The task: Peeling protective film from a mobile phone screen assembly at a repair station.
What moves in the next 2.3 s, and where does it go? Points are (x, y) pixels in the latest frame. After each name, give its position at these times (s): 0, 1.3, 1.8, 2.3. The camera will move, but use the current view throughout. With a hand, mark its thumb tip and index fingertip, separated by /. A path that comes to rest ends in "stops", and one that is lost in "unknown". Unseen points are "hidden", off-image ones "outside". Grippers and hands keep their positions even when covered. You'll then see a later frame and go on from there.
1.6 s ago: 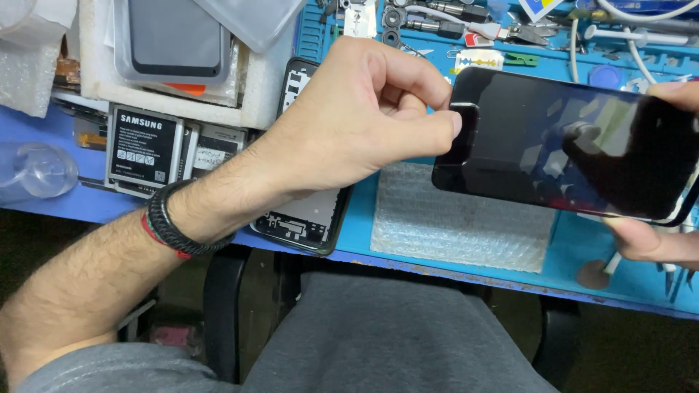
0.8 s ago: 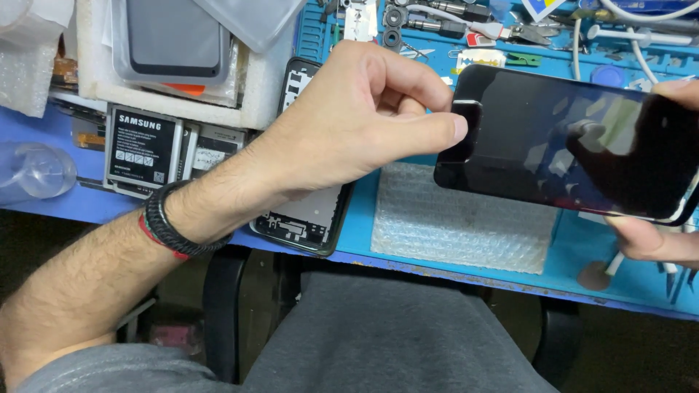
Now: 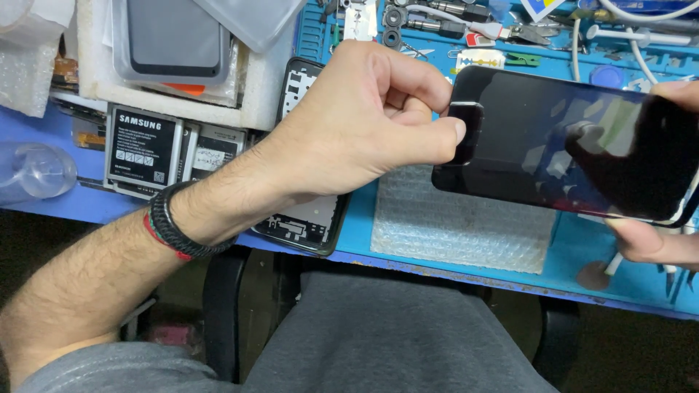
black phone screen assembly: (568, 145) (574, 135) (578, 133) (583, 132)
left hand: (460, 130)/(392, 140) (462, 133)/(426, 159) (456, 139)/(396, 149) (466, 138)/(424, 158)

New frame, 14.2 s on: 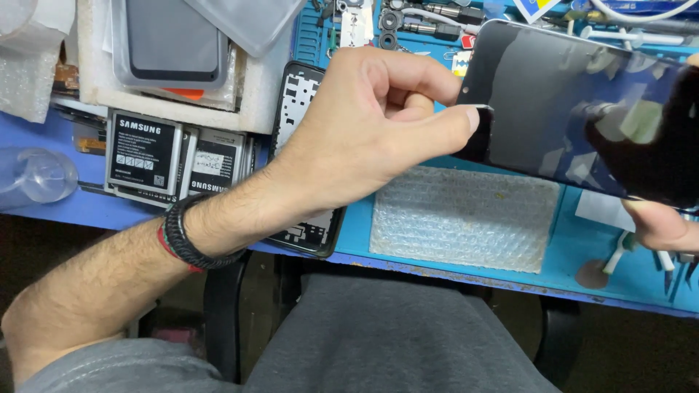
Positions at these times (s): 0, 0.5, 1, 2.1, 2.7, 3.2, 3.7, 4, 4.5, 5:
black phone screen assembly: (584, 115) (577, 125) (577, 126) (573, 133) (572, 136) (571, 135) (578, 140) (588, 146) (590, 141) (615, 144)
small clear plastic square: (473, 135) (473, 140) (471, 139) (467, 140) (467, 143) (465, 140) (470, 135) (481, 138) (488, 139) (506, 136)
left hand: (471, 118)/(420, 138) (475, 127)/(393, 133) (472, 119)/(423, 136) (466, 116)/(421, 136) (473, 124)/(397, 132) (475, 123)/(391, 130) (461, 116)/(407, 132) (467, 117)/(417, 134) (467, 117)/(416, 130) (480, 111)/(413, 128)

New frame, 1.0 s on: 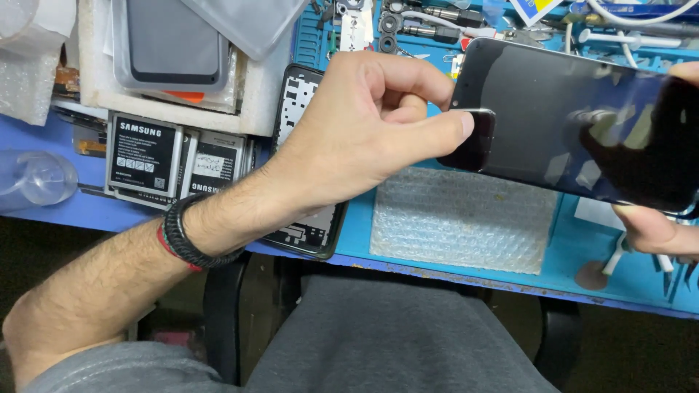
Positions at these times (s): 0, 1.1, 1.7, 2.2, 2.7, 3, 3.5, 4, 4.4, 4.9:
black phone screen assembly: (575, 127) (570, 134) (570, 137) (568, 136) (575, 141) (585, 146) (587, 142) (611, 145) (598, 151) (581, 152)
small clear plastic square: (469, 140) (464, 141) (464, 144) (462, 141) (468, 136) (478, 139) (485, 140) (503, 137) (501, 150) (489, 154)
left hand: (470, 120)/(421, 137) (463, 117)/(419, 137) (470, 125)/(395, 133) (472, 124)/(389, 131) (458, 117)/(404, 133) (464, 118)/(414, 135) (464, 118)/(414, 131) (477, 112)/(410, 129) (472, 117)/(413, 140) (460, 119)/(427, 143)
right hand: (590, 191)/(620, 111) (587, 193)/(638, 118) (589, 190)/(638, 118) (594, 184)/(662, 107) (615, 229)/(662, 77) (622, 239)/(694, 111) (625, 233)/(687, 95) (627, 229)/outside (623, 232)/outside (617, 241)/outside

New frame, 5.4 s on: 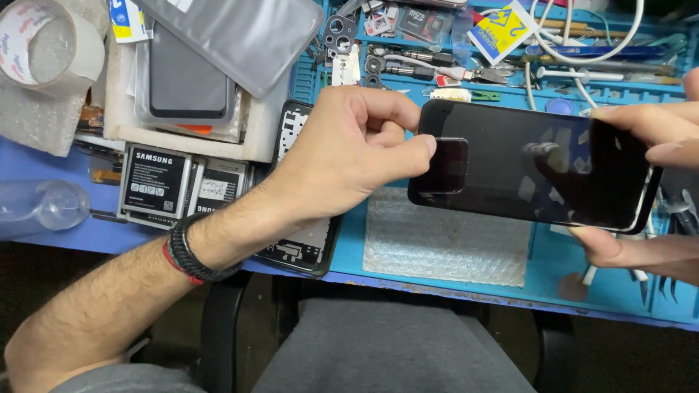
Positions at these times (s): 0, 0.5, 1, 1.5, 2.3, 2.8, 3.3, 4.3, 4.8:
black phone screen assembly: (533, 166) (536, 164) (530, 168) (530, 173) (527, 176) (525, 179) (522, 180) (514, 180) (518, 183)
left hand: (431, 143)/(390, 155) (436, 142)/(400, 157) (434, 146)/(418, 158) (426, 138)/(413, 150) (427, 138)/(416, 151) (430, 142)/(426, 153) stops
right hand: (584, 244)/(601, 115) (588, 243)/(610, 110) (587, 241)/(603, 112) (586, 245)/(601, 121) (571, 235)/(596, 126) (582, 249)/(586, 121) (581, 250)/(589, 126) (569, 246)/(579, 127) (563, 239)/(587, 128)

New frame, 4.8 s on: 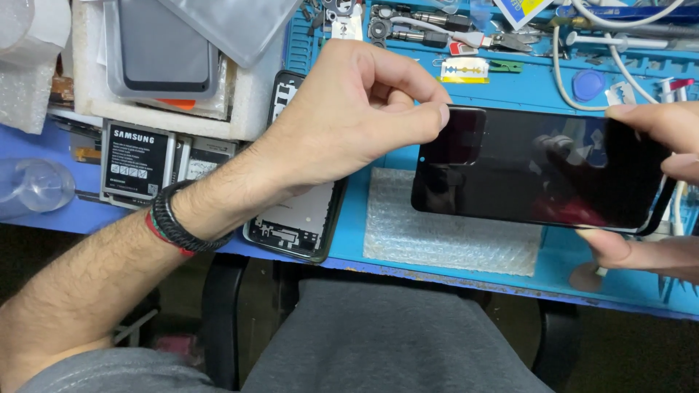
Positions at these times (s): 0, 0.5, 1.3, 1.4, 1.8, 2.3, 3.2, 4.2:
right hand: (585, 229)/(624, 105) (583, 224)/(627, 102) (600, 243)/(616, 108) (583, 236)/(609, 112) (608, 247)/(615, 109) (601, 249)/(616, 108) (593, 245)/(617, 109) (601, 251)/(617, 107)

